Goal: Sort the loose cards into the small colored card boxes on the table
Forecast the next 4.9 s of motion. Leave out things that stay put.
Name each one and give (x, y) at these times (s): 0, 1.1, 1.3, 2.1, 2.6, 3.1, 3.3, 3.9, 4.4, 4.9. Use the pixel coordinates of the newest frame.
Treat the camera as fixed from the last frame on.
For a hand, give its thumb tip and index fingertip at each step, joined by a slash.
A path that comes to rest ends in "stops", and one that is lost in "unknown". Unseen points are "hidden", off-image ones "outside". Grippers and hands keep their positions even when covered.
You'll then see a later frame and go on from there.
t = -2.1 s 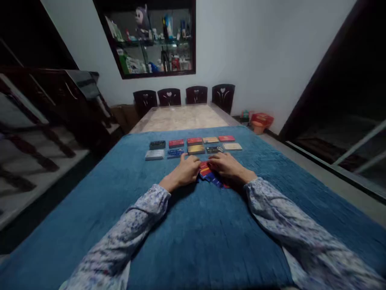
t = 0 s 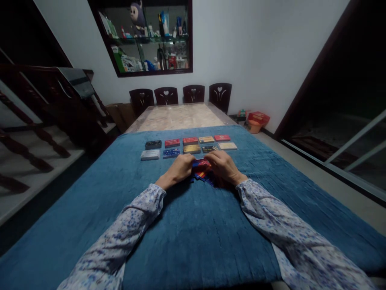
red card with orange-striped back: (201, 164) (200, 162) (200, 162) (198, 162) (197, 160) (188, 157) (184, 155) (172, 143) stops
left hand: (192, 163)/(195, 166) (190, 167)/(199, 159) (191, 166)/(199, 158) (190, 167)/(198, 154) (191, 165)/(196, 155) (183, 163)/(187, 154) (180, 162)/(183, 156) (168, 149)/(170, 146) stops
right hand: (208, 158)/(203, 159) (208, 161)/(201, 157) (207, 164)/(200, 157) (208, 164)/(198, 153) (204, 165)/(197, 153) (198, 160)/(191, 155) (193, 159)/(187, 154) (182, 145)/(178, 144) (179, 144)/(176, 142) (179, 146)/(175, 144)

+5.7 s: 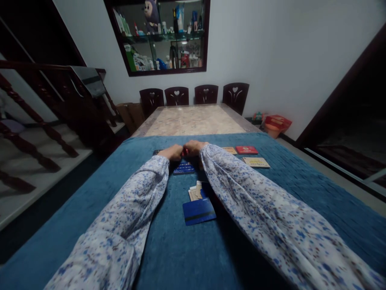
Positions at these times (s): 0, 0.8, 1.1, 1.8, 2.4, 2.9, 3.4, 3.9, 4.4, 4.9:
red card with orange-striped back: (222, 199) (222, 199) (222, 199) (222, 199) (227, 193) (226, 195) (227, 196) (224, 188) (223, 186) (221, 186)
left hand: (176, 159)/(181, 159) (176, 158)/(179, 154) (177, 157)/(182, 153) (192, 174)/(197, 172) (226, 203)/(221, 198) (226, 206)/(220, 204) (223, 203)/(221, 205) (212, 191)/(215, 193) (206, 181)/(216, 182) (211, 189)/(221, 183)

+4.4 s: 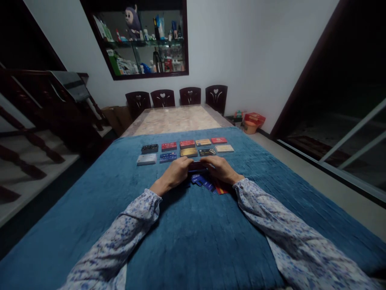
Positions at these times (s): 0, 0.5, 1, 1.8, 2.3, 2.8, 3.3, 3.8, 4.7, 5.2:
red card with orange-striped back: (197, 167) (196, 167) (195, 168) (191, 167) (178, 158) (169, 147) stops
left hand: (185, 165)/(194, 166) (190, 171)/(197, 166) (189, 174)/(195, 168) (186, 173)/(188, 170) (174, 165)/(176, 161) (166, 155)/(168, 151) (163, 152)/(167, 148) (166, 152)/(168, 148) (165, 153)/(168, 151) (164, 154)/(169, 151)
right hand: (203, 163)/(198, 162) (202, 165)/(196, 163) (202, 173)/(194, 161) (199, 171)/(193, 165) (187, 160)/(186, 160) (178, 150)/(176, 149) (174, 149)/(173, 146) stops

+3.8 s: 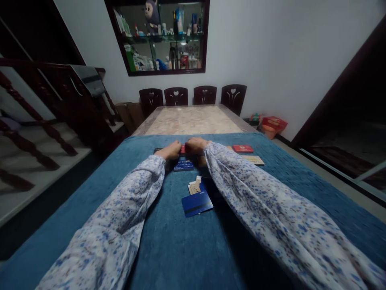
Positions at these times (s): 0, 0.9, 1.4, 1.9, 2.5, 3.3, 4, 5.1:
blue card with black stripe: (197, 204) (197, 204) (197, 204) (197, 204) (197, 204) (197, 204) (195, 203) (191, 194)
left hand: (179, 156)/(181, 151) (179, 157)/(181, 155) (178, 158)/(182, 155) (177, 156)/(181, 153) (180, 157)/(184, 153) (182, 176)/(191, 169) (189, 199)/(191, 198) (181, 195)/(188, 192)

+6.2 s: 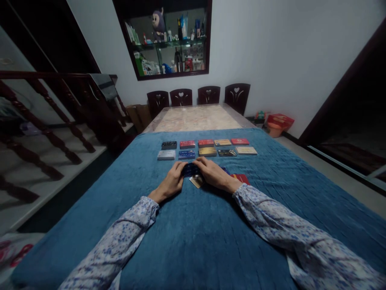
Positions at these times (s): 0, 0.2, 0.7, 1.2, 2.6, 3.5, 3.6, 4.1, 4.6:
blue card with black stripe: (191, 169) (190, 169) (190, 168) (187, 161) (185, 153) stops
left hand: (181, 175)/(190, 164) (180, 175)/(189, 163) (184, 174)/(190, 161) (180, 168)/(187, 158) (177, 159)/(181, 157) (179, 159)/(185, 155) (180, 158)/(187, 152) (197, 156)/(203, 153) (209, 172)/(214, 168)
right hand: (201, 170)/(190, 164) (201, 171)/(190, 163) (200, 172)/(191, 163) (196, 166)/(191, 160) (195, 158)/(189, 155) (196, 157)/(190, 155) (196, 155)/(190, 153) (216, 149)/(215, 153) (231, 166)/(225, 162)

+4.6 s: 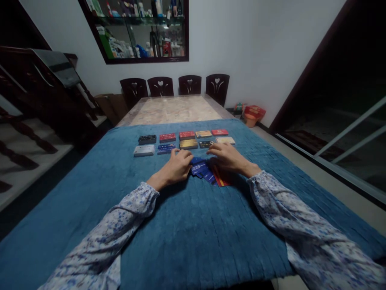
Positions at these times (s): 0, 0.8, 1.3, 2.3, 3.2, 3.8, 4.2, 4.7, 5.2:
left hand: (190, 166)/(195, 161) (193, 176)/(193, 175) (187, 163)/(192, 165) (185, 160)/(191, 160) (191, 162)/(197, 155) (186, 163)/(196, 158) (188, 169)/(197, 152) (190, 169)/(196, 156) (193, 166)/(197, 155)
right hand: (211, 158)/(205, 155) (205, 172)/(199, 165) (205, 162)/(200, 161) (205, 160)/(205, 162) (202, 157)/(198, 157) (206, 163)/(196, 156) (205, 163)/(194, 152) (203, 166)/(195, 157) (201, 166)/(195, 157)

